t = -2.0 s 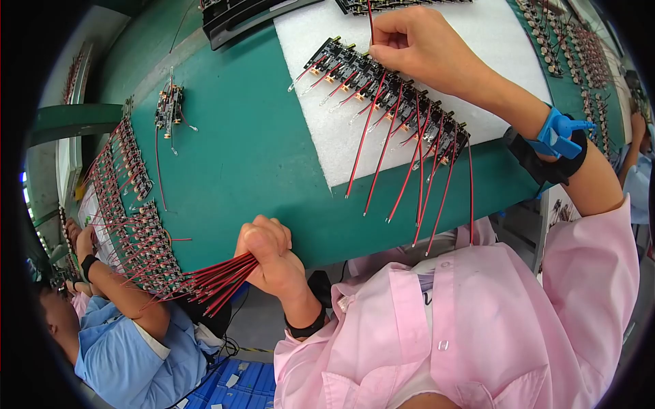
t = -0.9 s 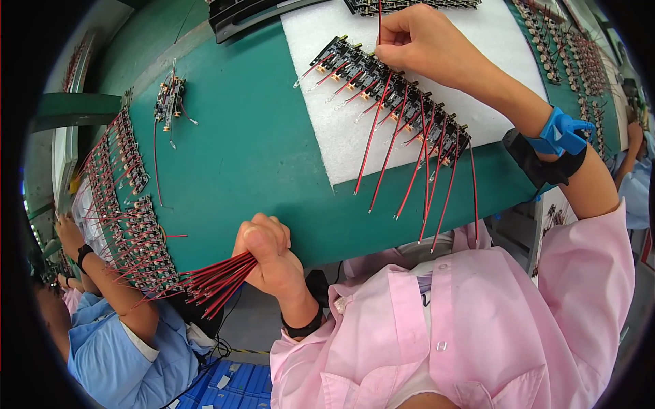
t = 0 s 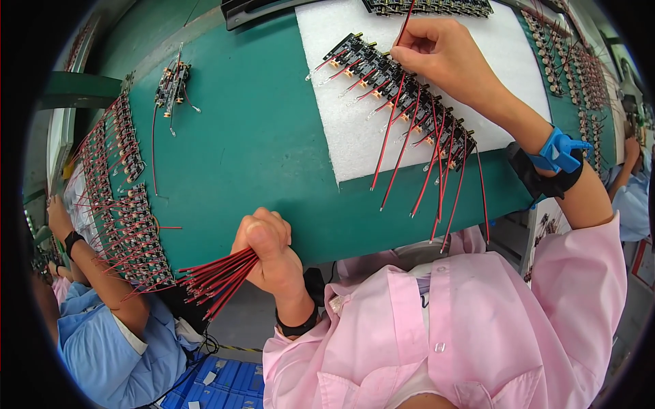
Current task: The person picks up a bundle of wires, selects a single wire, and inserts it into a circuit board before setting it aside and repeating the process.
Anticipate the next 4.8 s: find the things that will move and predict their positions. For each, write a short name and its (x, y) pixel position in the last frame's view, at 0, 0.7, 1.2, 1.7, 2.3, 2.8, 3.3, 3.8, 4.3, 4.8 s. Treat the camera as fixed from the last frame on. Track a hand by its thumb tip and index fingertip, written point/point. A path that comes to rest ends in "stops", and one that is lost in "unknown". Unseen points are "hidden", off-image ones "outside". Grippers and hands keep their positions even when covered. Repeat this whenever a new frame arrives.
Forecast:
right hand: (395, 52)/(407, 54) (397, 56)/(405, 58) (390, 62)/(401, 67) (392, 64)/(401, 64) (392, 61)/(403, 66) (397, 57)/(406, 61) (402, 51)/(413, 53) stops

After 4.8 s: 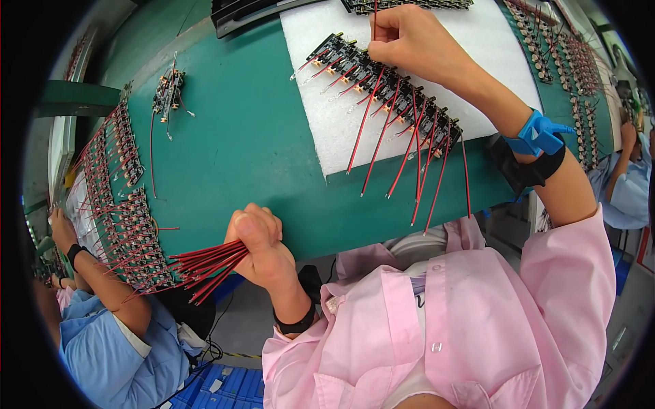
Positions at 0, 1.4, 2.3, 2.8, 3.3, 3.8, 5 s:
bundle of red wires: (215, 261) hidden hidden (198, 277) outside outside (236, 228)
single red wire: (375, 17) (371, 23) (368, 21) outside hidden hidden outside
right hand: (376, 45)/(389, 45) (373, 55)/(382, 57) (373, 53)/(383, 56) (339, 60)/(343, 58) outside/(416, 390) (610, 278)/(587, 255) (374, 37)/(378, 41)

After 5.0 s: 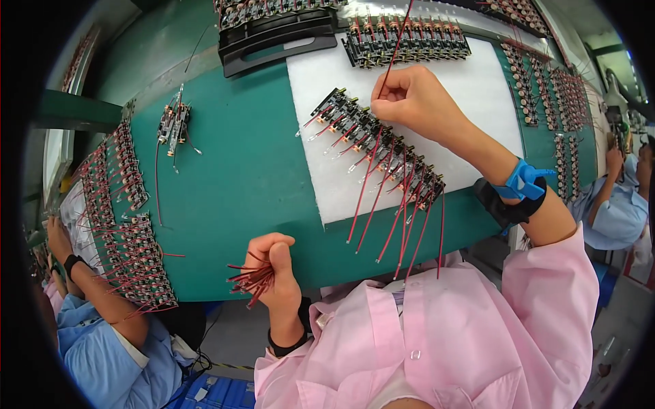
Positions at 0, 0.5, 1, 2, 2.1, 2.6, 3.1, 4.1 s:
bundle of red wires: (257, 278) (257, 278) (259, 279) (251, 279) (245, 279) (177, 282) (174, 99) (210, 143)
single red wire: (396, 46) (392, 54) (387, 61) (354, 137) (350, 144) (336, 190) stops
left hand: (275, 240)/(283, 241) (277, 240)/(283, 242) (279, 241)/(285, 243) (273, 240)/(280, 241) (271, 241)/(279, 242) (190, 275)/(227, 287) (197, 41)/outside (283, 171)/(287, 176)

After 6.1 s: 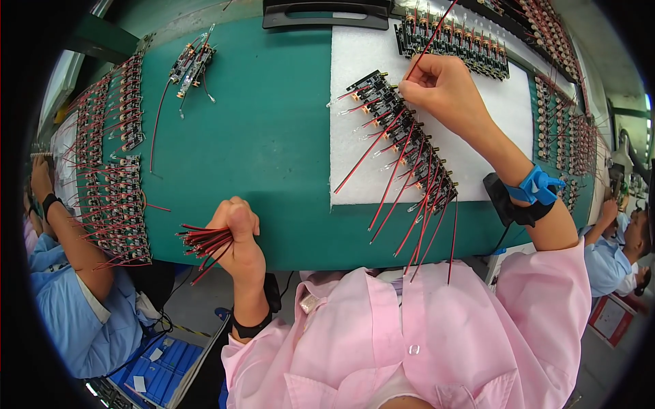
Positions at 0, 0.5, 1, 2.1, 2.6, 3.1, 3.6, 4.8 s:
bundle of red wires: (210, 242) (212, 242) hidden (152, 262) (187, 366) (200, 307) (240, 286) hidden
single red wire: (431, 39) (425, 43) (420, 46) (414, 277) stops
single red wire: hidden hidden hidden hidden (165, 357) (275, 210) (327, 129) (418, 25)

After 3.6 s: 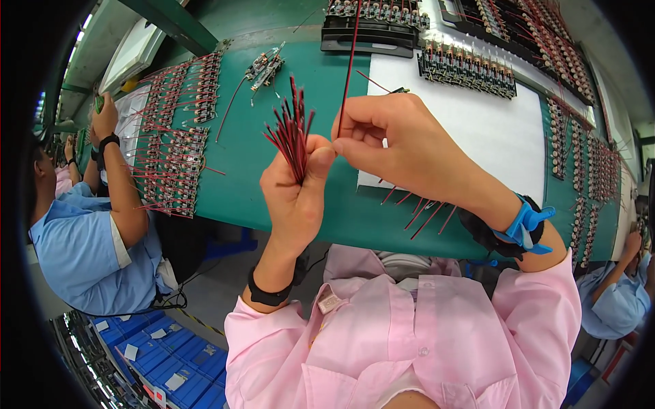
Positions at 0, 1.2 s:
single red wire: (350, 63) (425, 47)
right hand: (345, 148)/(355, 146) (416, 75)/(423, 78)

